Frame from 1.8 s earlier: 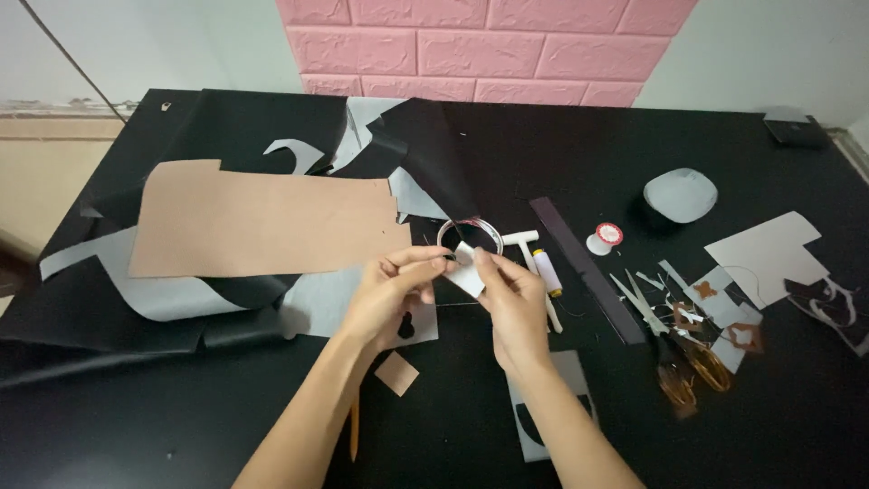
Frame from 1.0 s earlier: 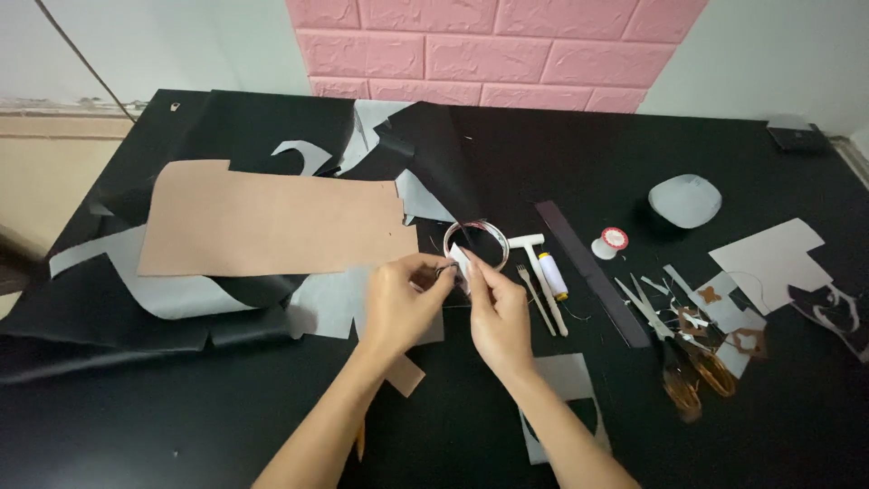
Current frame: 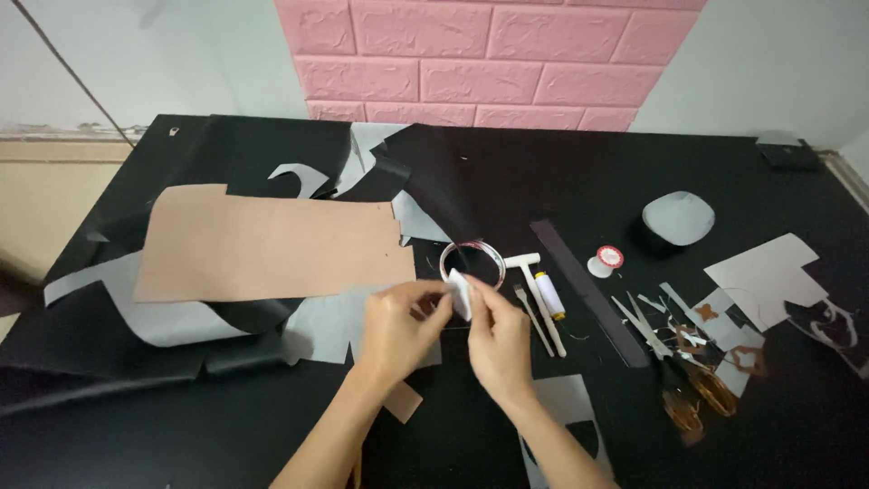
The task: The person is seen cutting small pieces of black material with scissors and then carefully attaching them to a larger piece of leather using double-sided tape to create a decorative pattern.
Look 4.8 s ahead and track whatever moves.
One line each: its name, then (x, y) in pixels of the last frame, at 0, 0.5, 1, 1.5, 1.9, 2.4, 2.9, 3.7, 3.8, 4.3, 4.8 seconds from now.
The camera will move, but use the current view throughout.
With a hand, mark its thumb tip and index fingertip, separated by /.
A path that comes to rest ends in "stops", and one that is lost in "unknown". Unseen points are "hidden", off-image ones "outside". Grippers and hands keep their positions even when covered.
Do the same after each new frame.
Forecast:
small white square of sandpaper: (459, 293) (456, 291) (452, 293) (452, 290) (464, 286) (478, 279) (456, 297) (453, 283) (448, 286) (483, 279) (472, 287)
right hand: (473, 293)/(460, 275) (468, 289)/(454, 273) (462, 295)/(449, 273) (466, 294)/(450, 275) (479, 292)/(469, 270) (497, 279)/(486, 259) (463, 294)/(448, 275) (470, 297)/(453, 270) (459, 306)/(444, 277) (504, 281)/(490, 262) (488, 287)/(472, 269)

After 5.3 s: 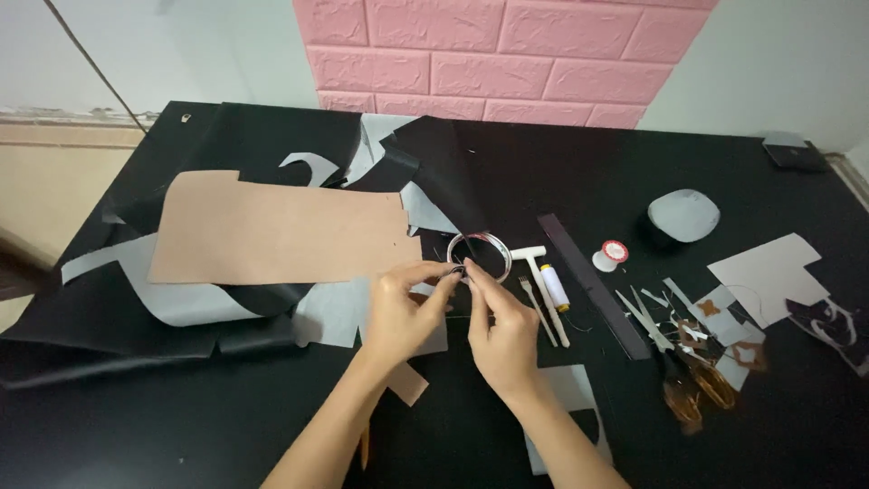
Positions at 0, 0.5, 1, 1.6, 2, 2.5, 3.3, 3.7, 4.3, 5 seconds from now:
small white square of sandpaper: (468, 272) (464, 259) (463, 274) (471, 269) (479, 252) (453, 266) (478, 263) (490, 257) (465, 268) (468, 273)
left hand: (460, 277)/(459, 267) (445, 269)/(445, 262) (455, 272)/(455, 269) (468, 289)/(466, 283) (462, 290)/(459, 280) (452, 279)/(454, 274) (456, 278)/(456, 267) (458, 276)/(459, 269) (452, 273)/(450, 269) (451, 271)/(445, 255)
right hand: (473, 284)/(464, 260) (479, 289)/(471, 263) (471, 290)/(463, 266) (482, 290)/(472, 266) (492, 278)/(482, 254) (471, 299)/(449, 277) (494, 285)/(481, 261) (505, 279)/(495, 252) (483, 290)/(465, 263) (477, 282)/(468, 251)

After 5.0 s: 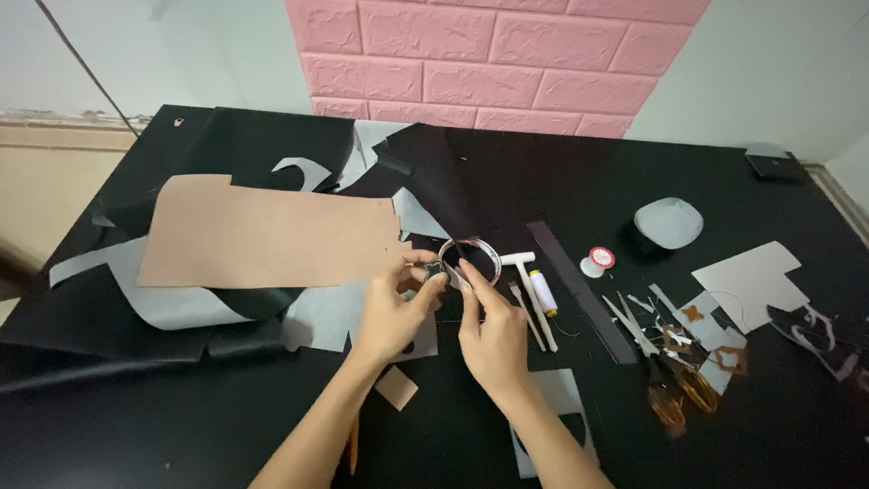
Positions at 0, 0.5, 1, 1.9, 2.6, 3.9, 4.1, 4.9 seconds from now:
small black leather cutout: (434, 269) (446, 291) (446, 281) (456, 291) (451, 285) stops
small white square of sandpaper: (458, 277) (453, 285) (468, 303) (461, 321) stops
left hand: (441, 275)/(436, 260) (446, 296)/(448, 291) (450, 291)/(438, 275) (452, 311)/(466, 273) (457, 287)/(449, 260) (447, 271)/(457, 296) (454, 287)/(459, 298) (451, 275)/(458, 284)
right hand: (466, 287)/(457, 256) (466, 300)/(455, 278) (471, 300)/(461, 280) (467, 288)/(462, 277) (453, 295)/(449, 279) (468, 286)/(460, 280) (463, 287)/(455, 287) (457, 288)/(453, 287)

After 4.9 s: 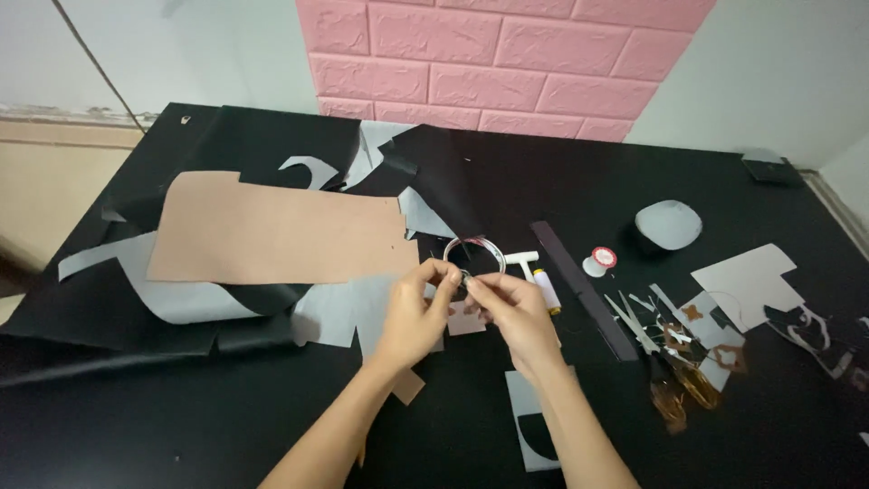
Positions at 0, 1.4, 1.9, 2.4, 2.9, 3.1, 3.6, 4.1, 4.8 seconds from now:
small black leather cutout: (462, 278) (487, 376) stops
left hand: (458, 273)/(464, 282) (435, 350)/(437, 328) (380, 308)/(386, 299) (373, 298)/(376, 289) (378, 299)/(379, 288) (377, 299)/(378, 290) (382, 303)/(383, 290) (385, 305)/(385, 292) (380, 303)/(387, 297)
right hand: (464, 285)/(460, 285) (495, 394)/(499, 380) (656, 342)/(657, 332) (702, 337)/(703, 348) (773, 323)/(766, 317) (792, 317)/(780, 315) (806, 301)/(800, 301) (700, 323)/(739, 285) (538, 329)/(541, 331)

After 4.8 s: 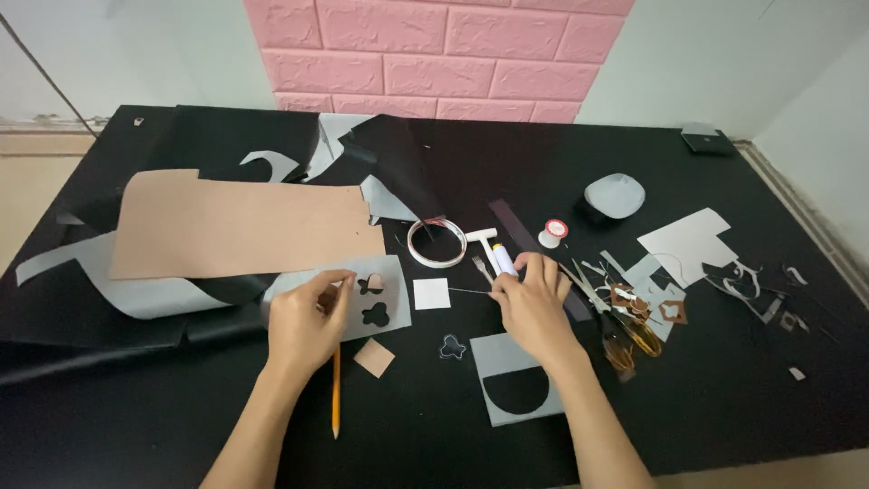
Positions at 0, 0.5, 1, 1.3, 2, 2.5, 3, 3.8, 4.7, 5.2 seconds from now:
white thread spool with yellow core: (504, 259) (504, 259) (504, 259) (504, 259) (504, 259) (504, 259) (504, 259) (505, 266) (486, 250) (489, 257)
sewing needle: (485, 292) (470, 270) (464, 269) (460, 268) (439, 279) (429, 274) (411, 265) hidden hidden hidden
left hand: (344, 282)/(350, 276) (435, 273)/(441, 261) (431, 272)/(441, 263) (462, 295)/(452, 280) (441, 289)/(451, 286) (425, 279)/(427, 278) (412, 271)/(410, 278) (431, 311)/(435, 300) (450, 291)/(458, 288) (448, 291)/(453, 270)
right hand: (499, 298)/(501, 301) (477, 254)/(470, 256) (523, 247)/(517, 249) (475, 265)/(470, 268) (440, 285)/(436, 277) (474, 268)/(469, 266) (645, 256)/(638, 268) (498, 282)/(515, 261) (489, 262)/(483, 253) (500, 262)/(498, 254)

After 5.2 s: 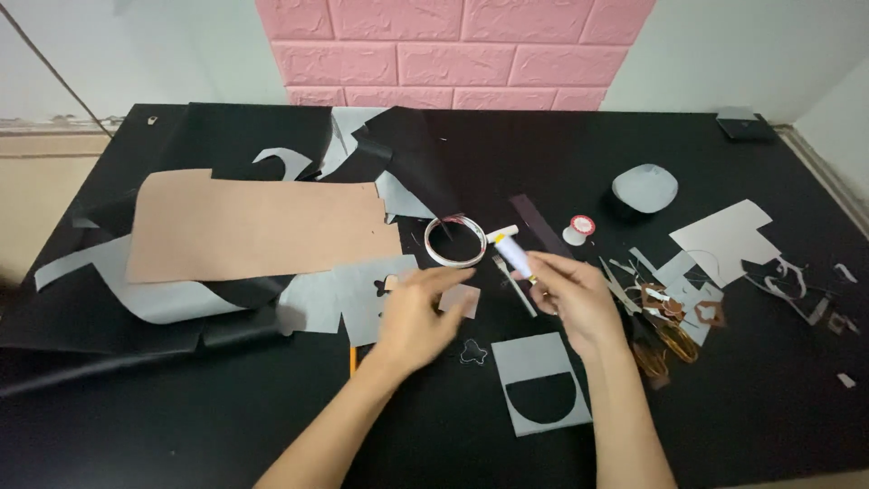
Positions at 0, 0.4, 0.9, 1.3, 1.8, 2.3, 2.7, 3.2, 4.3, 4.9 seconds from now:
white thread spool with yellow core: (513, 255) (506, 264) (560, 262) (558, 277) stops
sewing needle: hidden hidden (450, 314) (450, 314) (450, 314) (453, 303) (456, 294) (459, 283) (470, 277) (471, 278)
left hand: (471, 293)/(475, 270) (465, 283)/(473, 280) (442, 267)/(445, 261) (464, 309)/(470, 301) (451, 284)/(456, 278) (452, 308)/(452, 301) (444, 308)/(442, 298) (455, 288)/(459, 285) (478, 270)/(480, 262) (480, 270)/(480, 260)
right hand: (525, 261)/(523, 252) (520, 267)/(514, 259) (568, 265)/(572, 267) (480, 276)/(475, 254) (488, 291)/(477, 288) (480, 280)/(475, 280) (481, 278)/(476, 279) (489, 268)/(483, 270) (490, 273)/(482, 277) (488, 272)/(478, 276)

